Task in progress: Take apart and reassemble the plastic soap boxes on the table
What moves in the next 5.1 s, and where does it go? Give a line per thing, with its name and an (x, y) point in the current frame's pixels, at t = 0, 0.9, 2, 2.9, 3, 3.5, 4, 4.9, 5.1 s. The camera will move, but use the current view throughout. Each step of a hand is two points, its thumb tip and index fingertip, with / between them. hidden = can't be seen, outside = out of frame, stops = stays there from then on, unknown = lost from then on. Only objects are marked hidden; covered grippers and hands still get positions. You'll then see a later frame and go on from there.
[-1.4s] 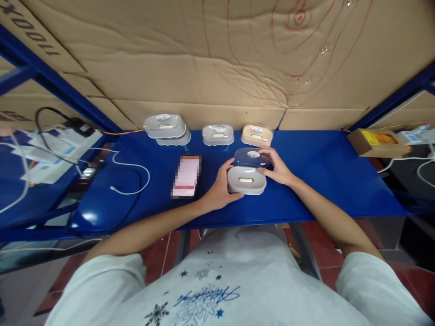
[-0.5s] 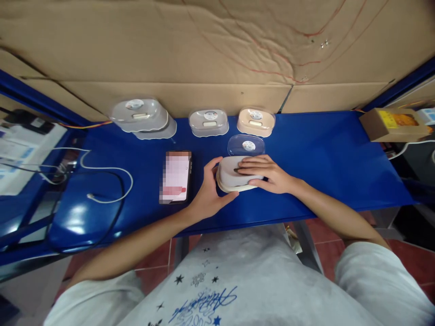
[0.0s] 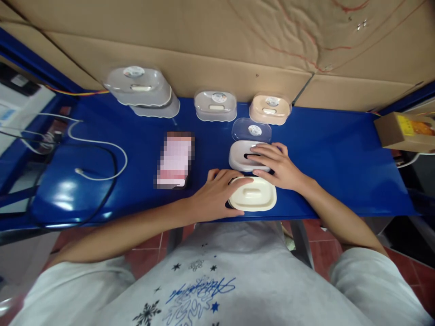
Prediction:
grey soap box shell: (249, 156) (246, 163) (246, 170) (236, 170) (236, 167) (233, 168) (233, 167) (233, 162) (233, 160)
clear soap box lid: (251, 130) (251, 130) (251, 130) (254, 137) (248, 153) (237, 163) (236, 161) (237, 163) (236, 167)
cream soap box tray: (252, 193) (250, 190) (247, 170) (235, 171) (234, 167) (235, 169) (233, 168) (232, 161) (233, 160)
left hand: (241, 213)/(250, 181) (244, 209)/(259, 186) (238, 176)/(229, 144) (220, 150)/(235, 157) (215, 147)/(234, 154) (210, 141)/(234, 149) (215, 151)/(226, 153) (235, 172)/(227, 142) (239, 184)/(230, 144)
right hand: (253, 173)/(247, 159) (263, 176)/(251, 169) (259, 189)/(244, 179) (264, 155)/(260, 132) (259, 176)/(252, 150) (254, 188)/(248, 161) (254, 184)/(245, 166) (253, 182)/(242, 175) (254, 179)/(245, 177)

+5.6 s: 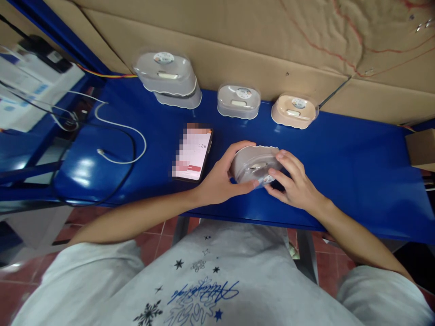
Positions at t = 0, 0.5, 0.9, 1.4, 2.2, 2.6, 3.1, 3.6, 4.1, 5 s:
grey soap box shell: (256, 164) (263, 142) (290, 112) stops
clear soap box lid: (258, 171) (265, 138) (292, 107) stops
cream soap box tray: (256, 166) (262, 142) (290, 112) stops
peach soap box shell: (294, 112) (294, 112) (292, 111) (269, 176) (261, 162) (255, 173) (260, 167) (272, 160) (278, 157) (264, 156)
clear soap box lid: (295, 107) (295, 107) (294, 107) (271, 173) (263, 158) (279, 148) (283, 136) stops
cream soap box tray: (294, 113) (294, 113) (293, 112) (270, 186) (262, 163) (255, 173) (261, 168) (265, 178) (259, 200) (258, 192)
left hand: (261, 186)/(255, 147) (242, 149)/(235, 133) (247, 162)/(248, 155) (237, 154)/(234, 138) (233, 142)/(252, 150) (236, 154)/(253, 160) (252, 159)/(252, 148) (262, 188)/(260, 156) (249, 182)/(250, 145) (251, 213)/(261, 208)
right hand: (267, 187)/(271, 172) (266, 160)/(265, 130) (293, 125)/(297, 102) (272, 195)/(271, 173) (260, 187)/(265, 150) (277, 167)/(278, 139) (271, 197)/(262, 154) (284, 169)/(268, 158) (285, 167)/(274, 156) (262, 183)/(256, 164)

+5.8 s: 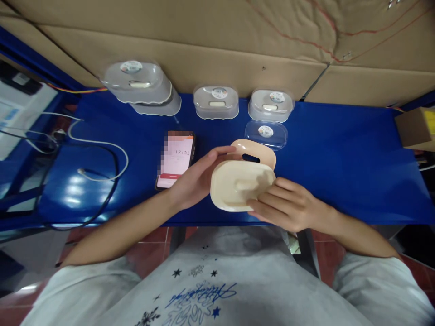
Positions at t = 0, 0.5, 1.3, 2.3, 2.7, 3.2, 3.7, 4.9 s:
peach soap box shell: (254, 155) (248, 161) (235, 165) (238, 173) (241, 178) (240, 175) (237, 177) (264, 135)
clear soap box lid: (266, 133) (266, 133) (266, 133) (265, 135) (263, 147) (242, 172) (238, 167) (265, 129)
cream soap box tray: (243, 186) (208, 144) (234, 166) (238, 173) (241, 178) (239, 175) (237, 176) (264, 135)
left hand: (220, 150)/(237, 156) (174, 126)/(211, 122) (207, 141)/(244, 151) (219, 149)/(242, 157) (226, 153)/(248, 165) (222, 151)/(250, 160) (217, 150)/(242, 161) (226, 155)/(241, 170)
right hand: (251, 209)/(250, 205) (256, 182)/(248, 162) (253, 184)/(241, 175) (264, 156)/(261, 134) (262, 164)/(262, 137) (247, 198)/(240, 170) (251, 196)/(246, 171) (279, 152)/(271, 135)

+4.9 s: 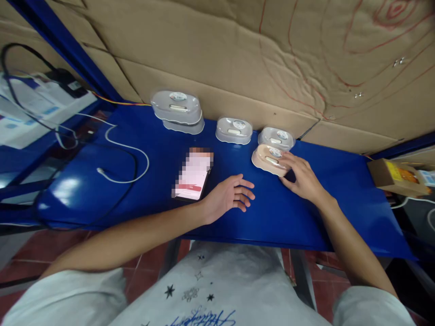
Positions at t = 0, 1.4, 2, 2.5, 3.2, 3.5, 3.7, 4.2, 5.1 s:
peach soap box shell: (271, 161) (240, 133) stops
clear soap box lid: (272, 157) (240, 129) stops
cream soap box tray: (271, 161) (240, 134) stops
grey soap box shell: (234, 131) (236, 157) (240, 195) (253, 208) (263, 189) (262, 188) (263, 193) (263, 188) (275, 182)
clear soap box lid: (235, 127) (269, 187) (268, 184) (239, 174) (256, 159) stops
cream soap box tray: (234, 132) (236, 157) (238, 193) (250, 206) (261, 189) (260, 188) (260, 192) (249, 203) (259, 216)
left hand: (243, 173)/(253, 187) (234, 165)/(244, 174) (237, 202)/(244, 213) (251, 222)/(253, 236) (268, 206)/(267, 214) (274, 217)/(272, 207) (250, 180)/(268, 188) (241, 172)/(261, 181) (251, 196)/(258, 199)
right hand: (282, 177)/(277, 162) (266, 201)/(271, 179) (268, 202)/(266, 182) (250, 188)/(239, 172) (280, 174)/(271, 161) (278, 185)/(272, 170) (279, 185)/(268, 173) (267, 205)/(259, 184) (267, 218)/(261, 200)

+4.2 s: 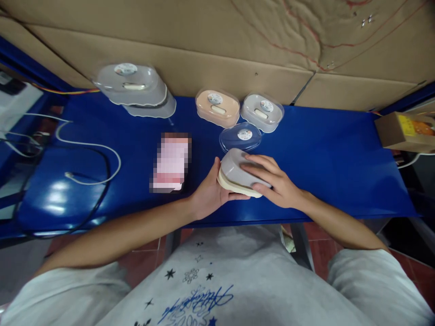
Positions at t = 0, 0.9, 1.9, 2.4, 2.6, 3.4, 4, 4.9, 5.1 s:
grey soap box shell: (245, 169) (259, 160) (266, 160) (266, 160) (266, 160) (259, 160) (235, 179) (239, 192) (234, 181)
clear soap box lid: (241, 138) (241, 138) (241, 138) (241, 138) (241, 138) (241, 138) (241, 138) (254, 147) (248, 155)
cream soap box tray: (238, 186) (248, 198) (235, 202) (235, 190) (235, 185) (235, 184) (236, 178) (241, 191) (236, 179)
left hand: (221, 154)/(247, 161) (237, 179)/(245, 181) (226, 160)/(234, 167) (214, 154)/(232, 156) (222, 162)/(242, 164) (222, 159)/(238, 170) (231, 169)/(240, 166) (231, 162)/(242, 176) (223, 154)/(236, 165)
right hand: (253, 187)/(241, 166) (255, 200)/(246, 182) (250, 215)/(247, 215) (244, 212)/(242, 213) (246, 209)/(242, 209) (267, 180)/(264, 170) (248, 204)/(233, 193) (259, 163)/(256, 140) (258, 171)/(254, 146)

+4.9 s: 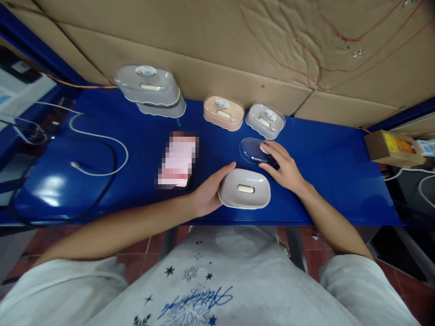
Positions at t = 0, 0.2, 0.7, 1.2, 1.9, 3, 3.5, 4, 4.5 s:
peach soap box shell: (224, 113) (224, 113) (224, 113) (224, 113) (224, 113) (219, 111) (236, 168) (243, 175) (238, 166)
clear soap box lid: (224, 108) (224, 108) (224, 108) (224, 108) (224, 108) (220, 106) (238, 163) (244, 171) (240, 162)
cream soap box tray: (224, 114) (224, 114) (224, 114) (224, 114) (224, 114) (221, 114) (236, 167) (242, 173) (238, 165)
grey soap box shell: (245, 189) (241, 179) (241, 172) (250, 166) (251, 153) (260, 137) (260, 137) (246, 131) (235, 116)
clear soap box lid: (258, 151) (254, 157) (244, 169) (251, 173) (252, 150) (262, 133) (262, 133) (248, 125) (236, 110)
cream soap box tray: (245, 189) (242, 178) (241, 170) (249, 167) (249, 154) hidden (260, 139) (245, 132) (234, 116)
left hand: (237, 163)/(245, 176) (230, 155)/(241, 166) (235, 160)/(242, 157) (245, 172)/(241, 151) (234, 159)/(225, 142) (231, 163)/(233, 158) (222, 148)/(239, 153) (228, 154)/(244, 165) (222, 150)/(241, 158)
right hand: (261, 166)/(260, 145) (261, 173)/(259, 149) (249, 195)/(246, 172) (261, 175)/(262, 150) (253, 173)/(263, 140) (219, 126)/(221, 97) (247, 190)/(246, 151) (256, 152)/(245, 139) (245, 189)/(240, 151)

